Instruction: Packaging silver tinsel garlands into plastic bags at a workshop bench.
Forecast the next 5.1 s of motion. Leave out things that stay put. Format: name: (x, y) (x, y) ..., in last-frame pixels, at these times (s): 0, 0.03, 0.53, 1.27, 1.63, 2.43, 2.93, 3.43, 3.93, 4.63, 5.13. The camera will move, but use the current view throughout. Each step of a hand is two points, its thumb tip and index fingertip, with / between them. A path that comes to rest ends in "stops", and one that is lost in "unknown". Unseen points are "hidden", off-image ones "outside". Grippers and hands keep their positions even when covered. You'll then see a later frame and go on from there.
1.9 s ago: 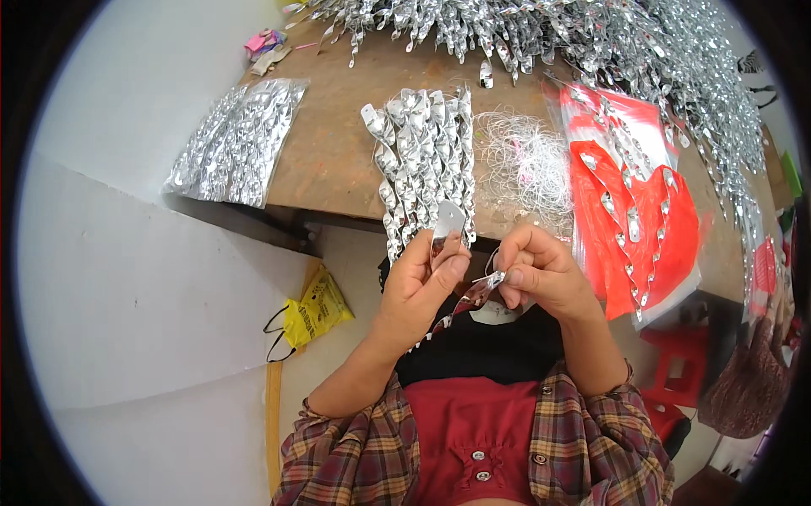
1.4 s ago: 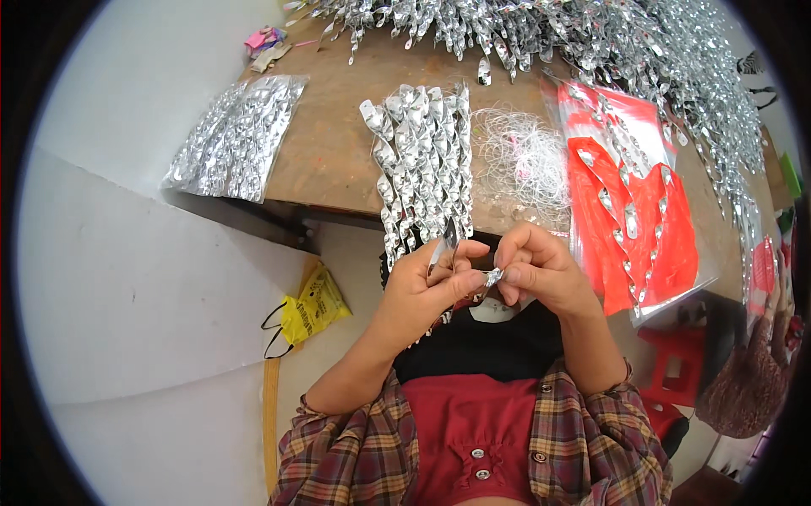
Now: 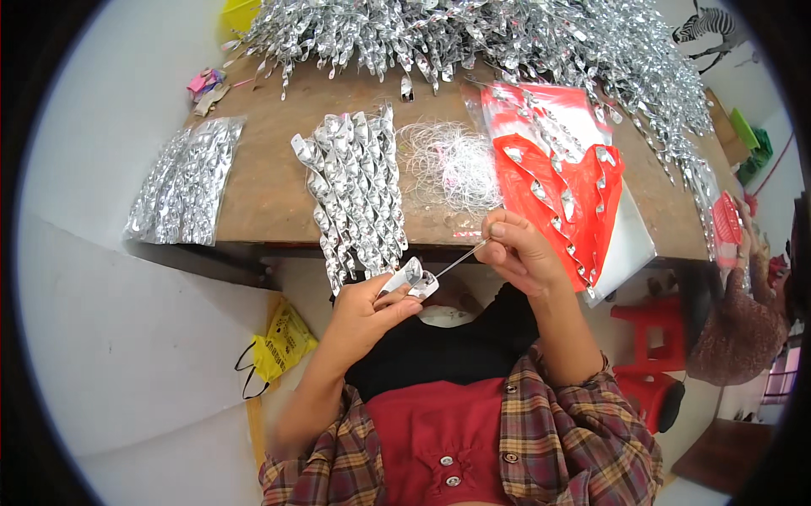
silver spiral tinsel strip: (422, 288) (422, 289) (417, 314) (356, 309) (417, 291) (404, 289) (405, 285) (409, 290) (405, 288) stops
silver spiral tinsel strip: (398, 281) (398, 282) (396, 304) (412, 276) (408, 274) (392, 267) (405, 261) (413, 265) (392, 271) (389, 268) (399, 265)
thin white string: (459, 261) (460, 260) (451, 279) (440, 273) (449, 274) (438, 277) (441, 277) (432, 274) (433, 275) (433, 280) (441, 276)
left hand: (414, 305)/(412, 291) (413, 307)/(411, 292) (408, 330)/(408, 319) (436, 297)/(439, 287) (431, 293)/(433, 290) (426, 281)/(430, 274) (428, 282)/(433, 279) (431, 284)/(434, 286) (425, 278)/(429, 279) stops
right hand: (495, 224)/(489, 230) (496, 224)/(489, 230) (482, 236)/(475, 239) (457, 278)/(449, 277) (469, 265)/(463, 249) (445, 279)/(441, 276) (448, 281)/(444, 275) (445, 282)/(443, 271) (447, 282)/(443, 278) (442, 279)/(442, 273) (455, 273)/(455, 267)

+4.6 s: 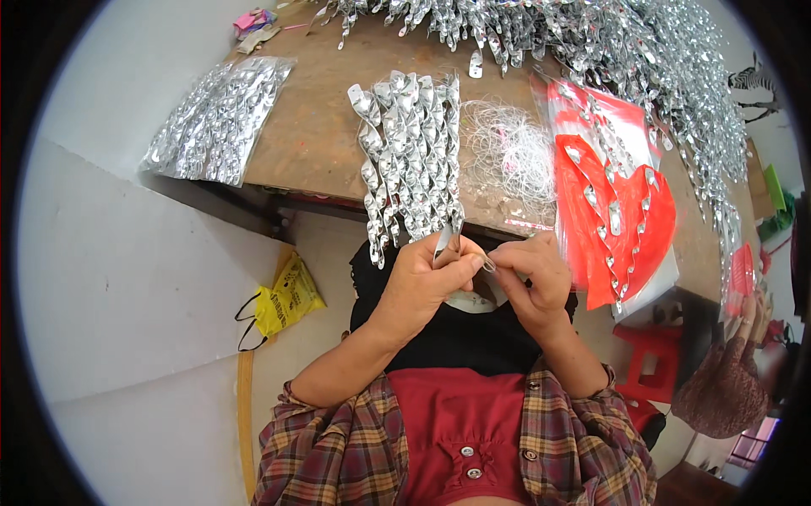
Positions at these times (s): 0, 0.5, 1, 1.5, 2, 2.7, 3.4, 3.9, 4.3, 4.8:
silver spiral tinsel strip: (451, 263) (453, 264) (450, 269) (479, 293) (489, 190) hidden hidden hidden hidden hidden
silver spiral tinsel strip: (445, 243) (455, 241) (442, 254) (452, 248) (356, 245) (346, 236) (344, 235) (389, 198) (440, 211) (473, 219)
thin white string: hidden hidden hidden hidden hidden hidden hidden (512, 190) (529, 201) (499, 240)
left hand: (479, 259)/(481, 260) (480, 263)/(483, 262) (483, 271)/(486, 268) (487, 274)/(493, 275) (356, 224)/(380, 190) (336, 214)/(363, 204) (334, 208)/(364, 196) (392, 216)/(415, 206) (441, 232)/(450, 217) (466, 245)/(473, 246)
right hand: (494, 264)/(499, 259) (507, 261)/(511, 255) (532, 241)/(526, 240) (489, 293)/(481, 261) (502, 119)/(492, 126) (499, 166)/(500, 163) (512, 210)/(506, 203) (523, 191)/(522, 182) (536, 205)/(533, 202) (512, 226)/(510, 220)

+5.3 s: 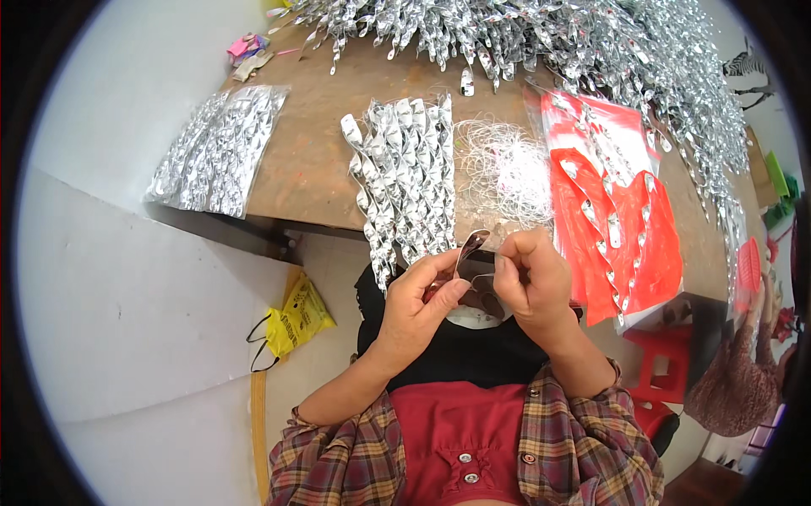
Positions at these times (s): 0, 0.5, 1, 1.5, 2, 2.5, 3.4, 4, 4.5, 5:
silver spiral tinsel strip: (466, 249) (462, 251) (429, 245) (417, 248) (438, 254) (442, 253) (433, 257) (438, 266) (455, 295) (470, 317)
thin white string: (485, 273) (482, 273) (469, 265) (457, 270) (467, 259) (469, 268) (451, 256) (449, 253) hidden hidden
left hand: (464, 284)/(461, 255) (457, 285)/(454, 253) (454, 280)/(453, 251) (444, 264)/(450, 269) (452, 283)/(457, 255) (454, 287)/(459, 254) (447, 281)/(449, 246) (454, 285)/(454, 253) (462, 319)/(466, 287) (455, 320)/(456, 307)
right hand: (503, 255)/(508, 252) (494, 261)/(499, 258) (481, 268)/(481, 269) (467, 274)/(468, 270) (477, 266)/(476, 261) (473, 262)/(474, 260) (466, 253)/(469, 258) (465, 252)/(468, 253) (468, 285)/(466, 282) (472, 306)/(472, 299)

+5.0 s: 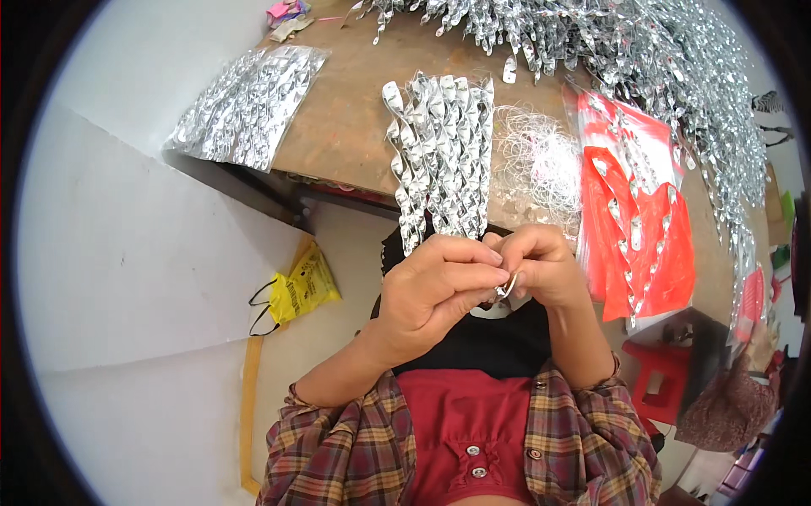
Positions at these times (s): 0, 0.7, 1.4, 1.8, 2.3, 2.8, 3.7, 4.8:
silver spiral tinsel strip: (504, 288) (479, 273) (522, 297) (459, 297) (431, 287) (425, 304) (418, 296) (419, 289)
thin white string: hidden (486, 266) (518, 293) (534, 307) (534, 261) (524, 279) (512, 293) (513, 295)
left hand: (490, 289)/(495, 274) (466, 267)/(466, 261) (499, 293)/(499, 265) (510, 302)/(530, 275) (475, 290)/(507, 261) (461, 315)/(485, 294) (494, 301)/(497, 301) (499, 296)/(501, 290)
right hand: (506, 279)/(507, 272) (514, 259)/(491, 261) (523, 290)/(509, 282) (555, 284)/(541, 281) (576, 253)/(563, 250) (570, 251)/(558, 250) (531, 285)/(522, 284) (528, 296)/(528, 283)

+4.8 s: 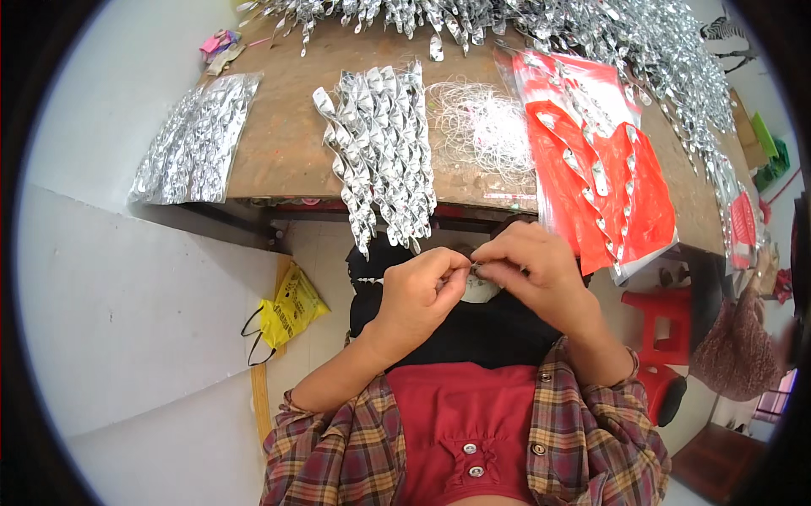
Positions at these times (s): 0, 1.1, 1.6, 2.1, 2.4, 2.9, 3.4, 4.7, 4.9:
silver spiral tinsel strip: (378, 281) (382, 272) (382, 272) (384, 272) (464, 290) (457, 305) (456, 302) (482, 278) (498, 284)
thin white string: (474, 267) (479, 257) (476, 256) (471, 260) (477, 263) (481, 262) (476, 258) (499, 243) (525, 239)
left hand: (461, 271)/(462, 265) (462, 260)/(470, 255) (464, 260)/(469, 258) (467, 269)/(468, 266) (465, 261)/(470, 257) (467, 261)/(470, 263) (464, 255)/(469, 258) (477, 270)/(485, 262) (495, 292)/(514, 279)
right hand: (490, 265)/(486, 252) (487, 260)/(484, 258) (485, 264)/(483, 259) (483, 257)/(484, 251) (486, 262)/(485, 256) (487, 258)/(487, 248) (487, 261)/(489, 254) (513, 228)/(513, 223) (556, 186)/(551, 184)

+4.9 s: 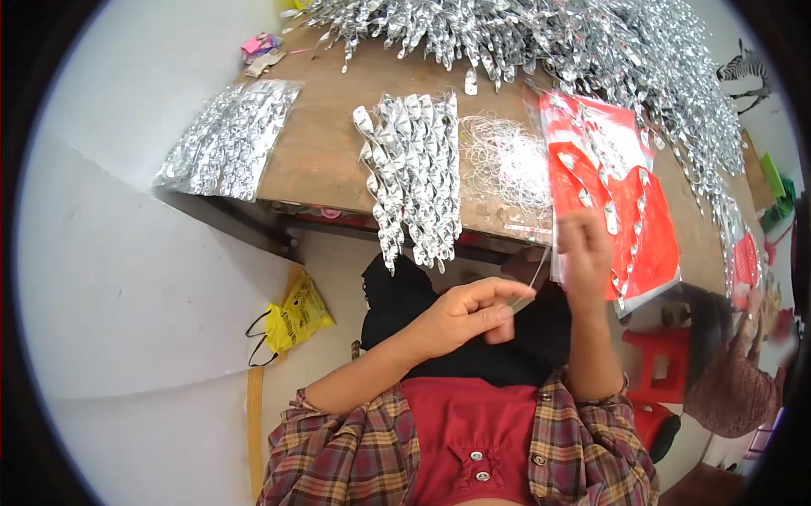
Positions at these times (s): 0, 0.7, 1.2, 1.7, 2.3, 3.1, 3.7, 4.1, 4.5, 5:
silver spiral tinsel strip: (513, 306) (384, 140) hidden hidden hidden hidden hidden hidden hidden hidden
clear plastic bag: hidden hidden hidden hidden hidden hidden (582, 187) (584, 185) (613, 147) (681, 31)
left hand: (510, 313)/(527, 303) (381, 63)/(390, 59) (383, 93)/(366, 75) (364, 141)/(353, 124) (332, 167)/(327, 156) (334, 167)/(328, 156) (332, 174)/(329, 162) (331, 174)/(330, 163) (331, 175)/(331, 164) (327, 174)/(319, 159)
right hand: (572, 221)/(567, 220) (561, 232)/(552, 225) (586, 239)/(580, 232) (703, 309)/(692, 306) (605, 325)/(595, 320) (671, 331)/(667, 326) (618, 154)/(620, 153) (616, 152)/(620, 155) (652, 120)/(653, 123) (720, 81)/(719, 78)

